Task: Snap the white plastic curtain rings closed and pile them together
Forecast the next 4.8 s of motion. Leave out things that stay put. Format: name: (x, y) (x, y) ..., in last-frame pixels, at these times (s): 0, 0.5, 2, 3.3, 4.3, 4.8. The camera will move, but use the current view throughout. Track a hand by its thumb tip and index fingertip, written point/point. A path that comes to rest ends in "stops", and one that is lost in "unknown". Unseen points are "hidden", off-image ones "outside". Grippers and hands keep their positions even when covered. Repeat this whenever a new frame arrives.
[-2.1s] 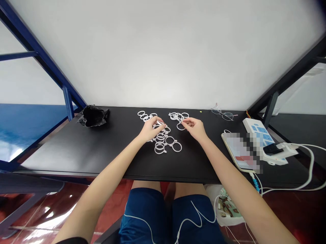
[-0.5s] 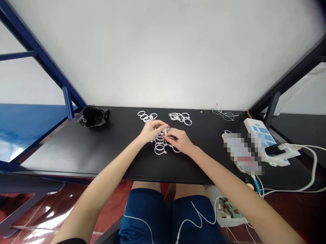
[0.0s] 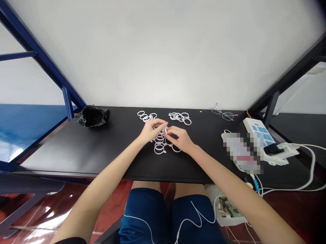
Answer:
white plastic curtain ring: (187, 122) (187, 121) (190, 122) (170, 129) stops
left hand: (166, 125)/(167, 125) (165, 127)/(164, 127) (157, 117)/(157, 119) (167, 127)/(166, 130) (168, 126)/(166, 132) (169, 127)/(165, 133)
right hand: (166, 136)/(166, 137) (184, 124)/(184, 119) (188, 117)/(192, 118) (172, 129)/(172, 124) stops

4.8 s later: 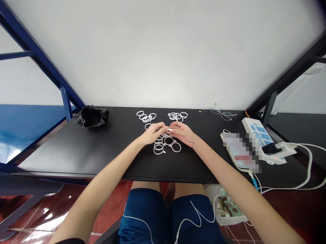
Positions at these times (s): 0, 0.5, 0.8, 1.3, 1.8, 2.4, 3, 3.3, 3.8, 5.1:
white plastic curtain ring: hidden (181, 120) (181, 122) (183, 121) (182, 124) (172, 127) (170, 128) (169, 127) (162, 127) hidden
left hand: (168, 127)/(165, 133) (164, 124)/(162, 128) (167, 130)/(165, 131) (149, 117)/(150, 115) (152, 122)/(154, 121) (168, 130)/(168, 123) (169, 132)/(169, 128) (169, 131)/(169, 128) (167, 130)/(167, 131) (144, 115)/(147, 115)
right hand: (172, 131)/(172, 126) (179, 124)/(181, 122) (179, 127)/(179, 124) (182, 122)/(184, 122) (181, 119)/(181, 120) (173, 125)/(171, 125) (170, 127)/(170, 126) (170, 127)/(171, 126) (177, 120)/(176, 123) (176, 121)/(176, 124)

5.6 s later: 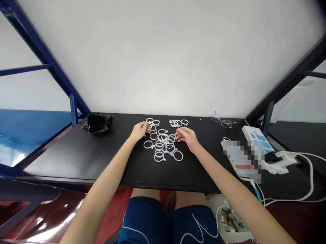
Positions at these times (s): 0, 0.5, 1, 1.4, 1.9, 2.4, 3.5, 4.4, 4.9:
white plastic curtain ring: (149, 126) (166, 136) (167, 138) (165, 135) hidden hidden hidden hidden hidden
white plastic curtain ring: hidden (153, 125) (153, 125) (153, 125) (153, 125) (152, 126) (166, 135) (159, 133) hidden
left hand: (149, 123)/(149, 128) (165, 131)/(159, 138) (167, 137)/(160, 143) (163, 133)/(157, 138) (154, 133)/(151, 137) (151, 129)/(155, 128) (170, 138)/(171, 132) (166, 137)/(164, 130) (143, 129)/(149, 125)
right hand: (177, 128)/(177, 132) (168, 140)/(169, 133) (167, 141)/(171, 147) (171, 137)/(176, 143) (178, 130)/(179, 138) (178, 130)/(180, 138) (171, 136)/(171, 140) (175, 133)/(173, 135) (175, 133)/(174, 135)

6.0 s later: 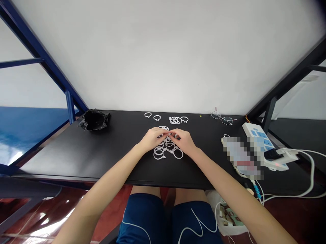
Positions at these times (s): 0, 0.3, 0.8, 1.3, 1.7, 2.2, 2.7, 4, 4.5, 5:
white plastic curtain ring: (148, 115) (148, 115) (148, 115) (148, 115) (148, 115) (153, 120) (168, 133) (164, 131) (161, 128) hidden
left hand: (167, 135)/(169, 134) (168, 137)/(170, 129) (168, 138)/(170, 131) (168, 139)/(168, 130) (147, 117)/(150, 116) (151, 122)/(152, 123) (165, 134)/(166, 136) (167, 138)/(167, 128) (156, 124)/(156, 124) (154, 119)/(155, 121)
right hand: (170, 135)/(168, 134) (171, 135)/(168, 134) (169, 135)/(169, 136) (171, 133)/(170, 132) (173, 132)/(172, 132) (173, 131)/(171, 129) (168, 135)/(171, 134) (169, 135)/(169, 137) (173, 131)/(172, 128) (175, 130)/(174, 125)

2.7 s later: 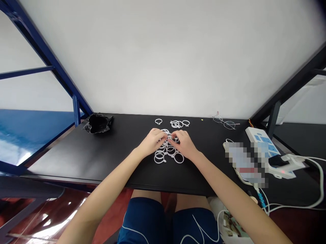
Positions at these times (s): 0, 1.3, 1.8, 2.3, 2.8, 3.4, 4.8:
white plastic curtain ring: (169, 137) (164, 134) (162, 132) hidden hidden hidden hidden
white plastic curtain ring: (158, 121) (158, 121) (158, 121) (156, 121) (163, 130) (168, 136) hidden
left hand: (166, 137)/(166, 139) (167, 142)/(167, 132) (157, 128)/(157, 128) (156, 123)/(157, 124) (164, 133)/(164, 133) (170, 140)/(172, 132) (167, 123)/(168, 121)
right hand: (169, 139)/(171, 138) (169, 139)/(169, 141) (174, 135)/(173, 131) (175, 134)/(174, 129) (171, 139)/(170, 131) (172, 137)/(170, 136) (185, 126)/(183, 124)

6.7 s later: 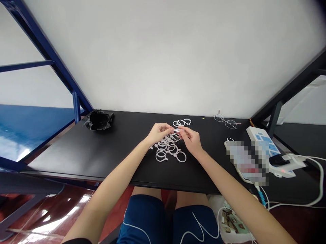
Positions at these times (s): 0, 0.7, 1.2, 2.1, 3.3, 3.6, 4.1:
white plastic curtain ring: (177, 123) (177, 123) (175, 126) (174, 129) (163, 127) (163, 131) hidden
white plastic curtain ring: hidden hidden hidden hidden (182, 132) (184, 131) (171, 132)
left hand: (175, 129)/(173, 131) (161, 123)/(162, 124) (168, 125)/(169, 123) (177, 131)/(176, 127) (169, 128)/(167, 124) (171, 130)/(168, 127) (172, 121)/(179, 130)
right hand: (180, 131)/(177, 128) (179, 129)/(176, 126) (176, 130)/(176, 131) (174, 132)/(175, 134) (186, 131)/(185, 128) (185, 135)/(184, 136) (172, 138)/(171, 141)

